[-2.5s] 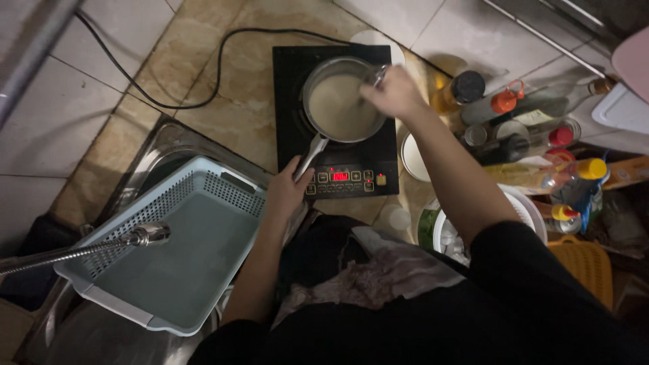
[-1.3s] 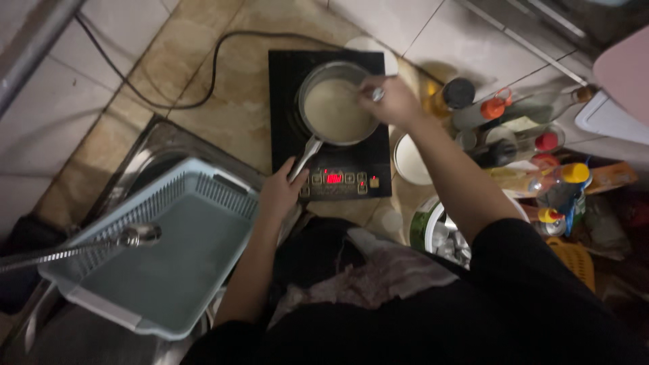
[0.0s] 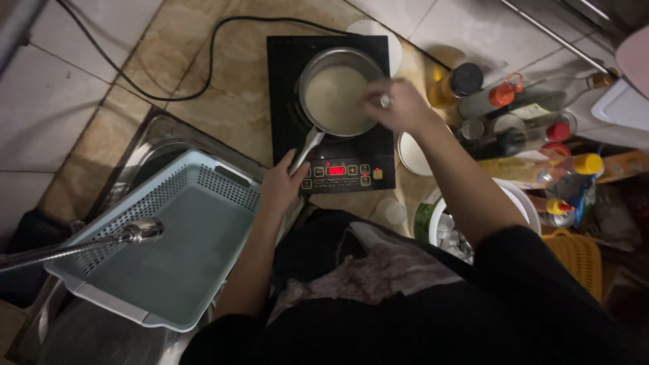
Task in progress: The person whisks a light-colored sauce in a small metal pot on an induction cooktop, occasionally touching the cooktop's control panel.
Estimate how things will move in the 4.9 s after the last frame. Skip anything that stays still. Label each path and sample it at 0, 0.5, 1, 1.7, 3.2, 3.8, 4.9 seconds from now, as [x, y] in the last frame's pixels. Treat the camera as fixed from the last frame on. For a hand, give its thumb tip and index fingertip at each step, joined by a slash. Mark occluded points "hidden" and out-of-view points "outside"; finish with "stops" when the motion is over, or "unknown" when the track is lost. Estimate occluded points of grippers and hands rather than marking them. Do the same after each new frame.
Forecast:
metal whisk: [371, 101] [377, 103] [379, 113] [378, 106] [378, 110] [365, 115] [378, 95]
left hand: [306, 163]/[292, 148] [307, 162]/[292, 147] [308, 166]/[293, 152] [309, 166]/[294, 151] [326, 200]/[317, 178] [326, 199]/[317, 178] [293, 168]/[281, 154]
right hand: [364, 108]/[362, 99] [368, 111]/[369, 102] [372, 121]/[370, 114] [373, 116]/[372, 106] [368, 109]/[371, 104] [360, 119]/[360, 111] [371, 102]/[374, 94]

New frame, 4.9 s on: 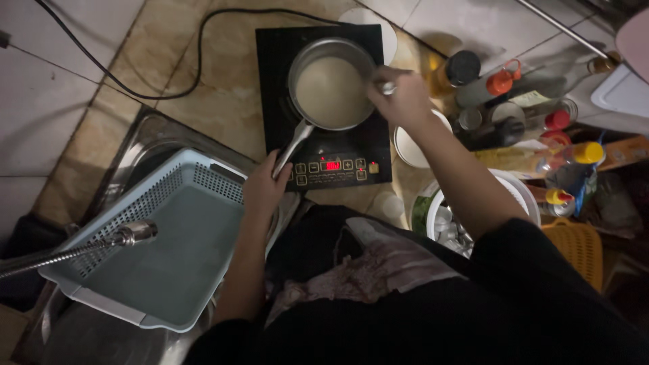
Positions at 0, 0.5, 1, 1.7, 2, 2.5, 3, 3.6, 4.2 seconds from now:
metal whisk: [373, 88] [342, 67] [356, 67] [370, 99] [362, 100] [368, 100] [360, 90] [365, 88] [353, 90]
left hand: [289, 165]/[276, 151] [295, 161]/[282, 146] [295, 162]/[282, 148] [286, 211]/[270, 196] [289, 212]/[273, 201] [288, 184]/[275, 166] [294, 162]/[285, 143] [296, 169]/[288, 147] [325, 188]/[314, 163]
right hand: [366, 95]/[369, 87] [337, 73]/[343, 70] [348, 67]/[355, 60] [363, 102]/[359, 93] [356, 102]/[354, 93] [362, 103]/[362, 94] [354, 96]/[355, 85] [356, 97]/[355, 87] [349, 95]/[352, 87]

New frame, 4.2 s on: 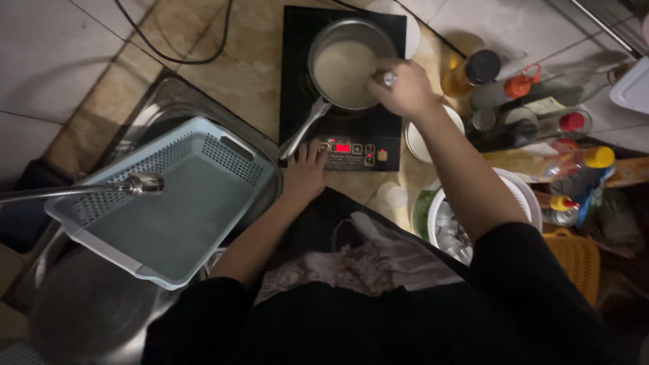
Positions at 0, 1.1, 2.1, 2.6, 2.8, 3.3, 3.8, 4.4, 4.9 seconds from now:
metal whisk: [375, 78] [373, 77] [381, 80] [365, 81] [376, 74] [367, 54] [358, 44] [369, 42] [357, 41]
left hand: [335, 176]/[327, 149] [308, 145]/[297, 130] [307, 147]/[295, 129] [303, 145]/[293, 129] [303, 145]/[291, 127] [306, 147]/[296, 132] stops
right hand: [371, 82]/[375, 75] [369, 81]/[367, 75] [379, 79]/[377, 72] [361, 89]/[359, 80] [366, 75]/[369, 69] [357, 60]/[367, 55] [355, 50]/[362, 43] [357, 48]/[364, 45] [345, 52]/[353, 39]

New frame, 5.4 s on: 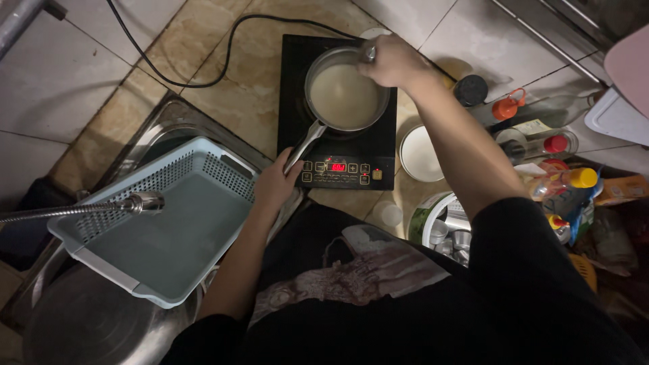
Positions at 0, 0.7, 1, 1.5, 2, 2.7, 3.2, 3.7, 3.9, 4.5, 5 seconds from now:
metal whisk: [364, 64] [351, 71] [353, 68] [347, 69] [357, 73] [365, 84] [368, 79] [368, 94] [367, 88] [383, 105] [387, 106]
left hand: [301, 163]/[290, 149] [305, 161]/[293, 146] [302, 164]/[291, 149] [301, 163]/[289, 149] [304, 164]/[291, 149] [341, 194]/[344, 173] [355, 190]/[355, 164] [313, 168]/[305, 143] [300, 160]/[288, 141] [306, 162]/[297, 140] [305, 159]/[297, 139]
right hand: [354, 75]/[359, 66] [348, 78]/[353, 71] [347, 77]/[352, 72] [347, 77]/[348, 74] [356, 83]/[356, 80] [359, 85]/[363, 78] [359, 84]/[361, 75] [359, 100]/[359, 94] [359, 92]/[358, 87] [375, 114]/[377, 107] [383, 110]/[384, 106]

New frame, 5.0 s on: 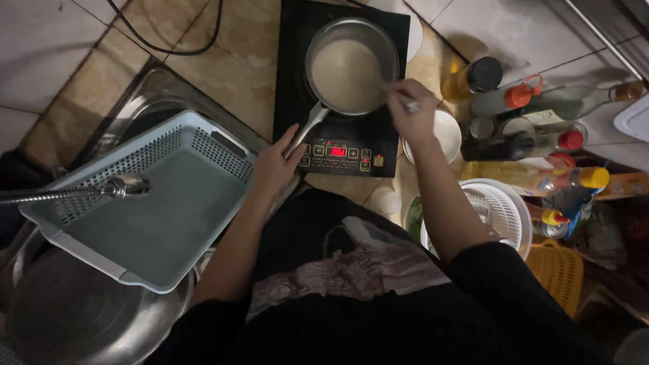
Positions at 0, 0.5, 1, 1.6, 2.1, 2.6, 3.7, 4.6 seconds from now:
metal whisk: [393, 93] [382, 95] [378, 104] [376, 101] [376, 98] [366, 105] [376, 101] [385, 97]
right hand: [389, 97]/[390, 94] [382, 104]/[381, 97] [378, 107]/[377, 99] [376, 109]/[375, 101] [377, 101]/[376, 94] [368, 104]/[368, 96] [372, 106]/[373, 97] [377, 101]/[380, 91]

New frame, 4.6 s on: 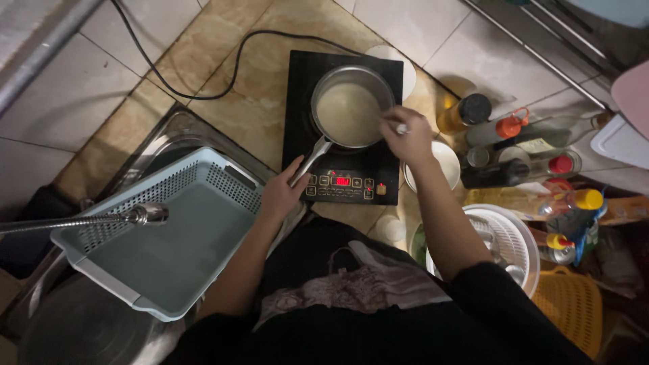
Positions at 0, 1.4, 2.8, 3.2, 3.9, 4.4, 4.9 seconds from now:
metal whisk: [386, 124] [382, 134] [376, 134] [389, 122] [383, 123] [374, 120] [376, 128]
right hand: [380, 128]/[382, 119] [371, 136]/[374, 130] [372, 132]/[376, 129] [381, 130]/[384, 124] [376, 128]/[377, 122] stops

